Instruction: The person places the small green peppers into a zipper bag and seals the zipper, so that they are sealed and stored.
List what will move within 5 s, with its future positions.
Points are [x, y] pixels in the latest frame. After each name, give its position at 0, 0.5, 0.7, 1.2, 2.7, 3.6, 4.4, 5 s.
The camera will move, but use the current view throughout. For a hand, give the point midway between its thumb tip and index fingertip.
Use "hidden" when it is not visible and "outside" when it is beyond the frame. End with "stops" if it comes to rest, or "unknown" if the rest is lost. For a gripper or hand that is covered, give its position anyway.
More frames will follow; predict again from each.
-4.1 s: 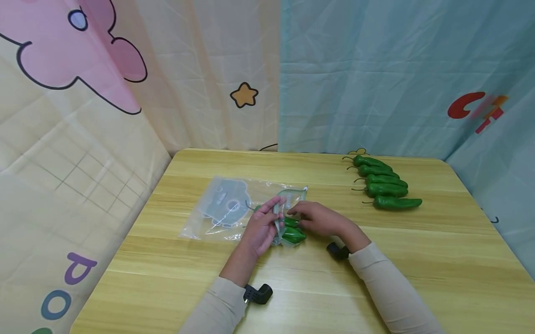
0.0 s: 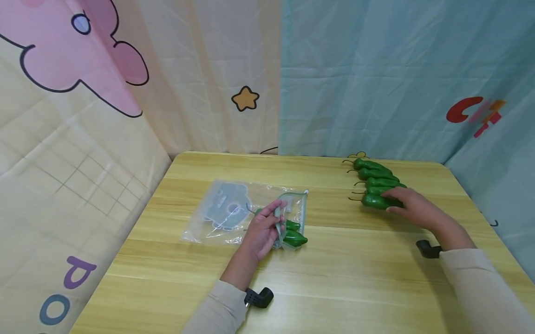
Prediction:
small green pepper: [384, 202] [373, 204] [368, 205] [359, 208] [322, 228] [312, 226] [303, 224] [297, 223]
right hand: [384, 205] [373, 206] [369, 206] [359, 210] [321, 229] [309, 228] [297, 225] [292, 223]

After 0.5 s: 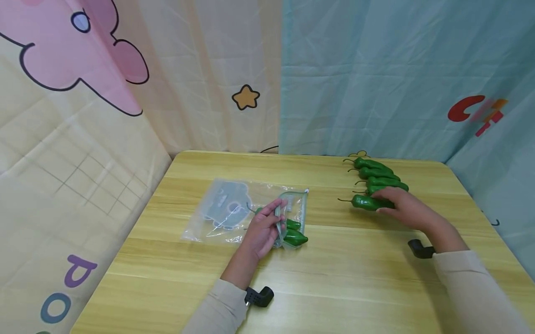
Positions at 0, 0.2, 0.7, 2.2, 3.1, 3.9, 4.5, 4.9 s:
small green pepper: [374, 203] [369, 204] [360, 208] [323, 227] [312, 226] [304, 224] [298, 223] [299, 223]
right hand: [374, 205] [370, 206] [359, 209] [321, 228] [310, 227] [298, 224] [293, 223] [303, 221]

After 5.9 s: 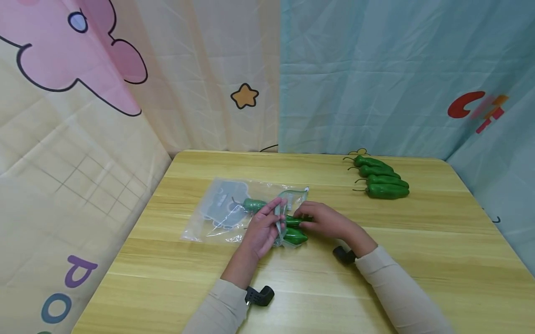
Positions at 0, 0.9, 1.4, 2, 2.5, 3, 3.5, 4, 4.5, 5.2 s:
small green pepper: [291, 221] [290, 222] [286, 222] [280, 220] stops
right hand: [295, 223] [303, 222] [298, 223] [291, 223] [292, 223] [305, 217] [328, 206] [347, 198] [371, 192] [390, 190]

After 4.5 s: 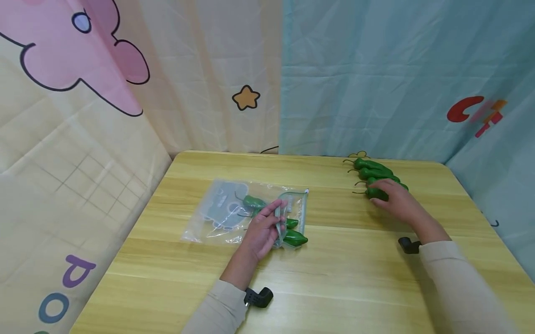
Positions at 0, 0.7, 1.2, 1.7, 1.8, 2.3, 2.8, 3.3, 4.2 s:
small green pepper: [383, 193] [386, 193] [387, 194] [387, 196] [387, 196] [387, 198] [382, 200] [373, 202] [351, 209]
right hand: [370, 194] [390, 193] [392, 193] [393, 196] [393, 196] [393, 197] [389, 199] [380, 203] [357, 212]

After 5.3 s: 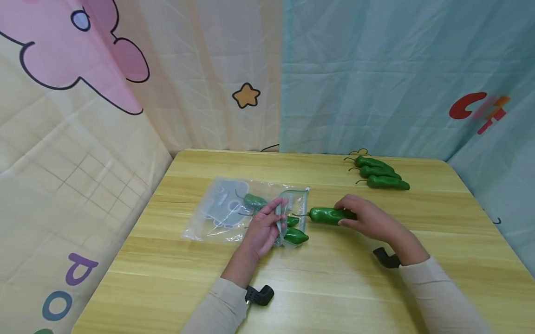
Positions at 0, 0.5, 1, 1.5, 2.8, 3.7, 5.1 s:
small green pepper: [332, 216] [324, 222] [316, 223] [309, 222] [293, 221] [291, 220] [282, 219]
right hand: [336, 219] [326, 225] [318, 226] [310, 224] [296, 222] [299, 221] [293, 216]

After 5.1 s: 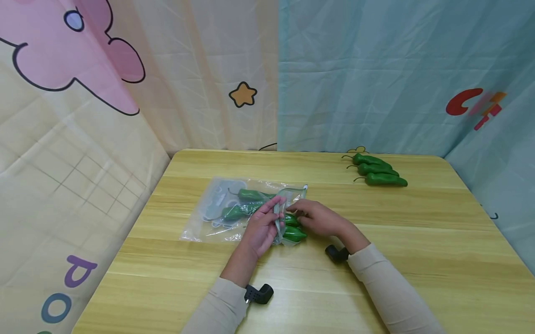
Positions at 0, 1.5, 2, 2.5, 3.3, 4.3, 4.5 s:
small green pepper: [385, 179] [385, 179] [385, 180] [384, 180] [384, 180] [372, 184] [369, 184]
right hand: [292, 215] [368, 188] [388, 180] [387, 179] [390, 180] [377, 186] [375, 186]

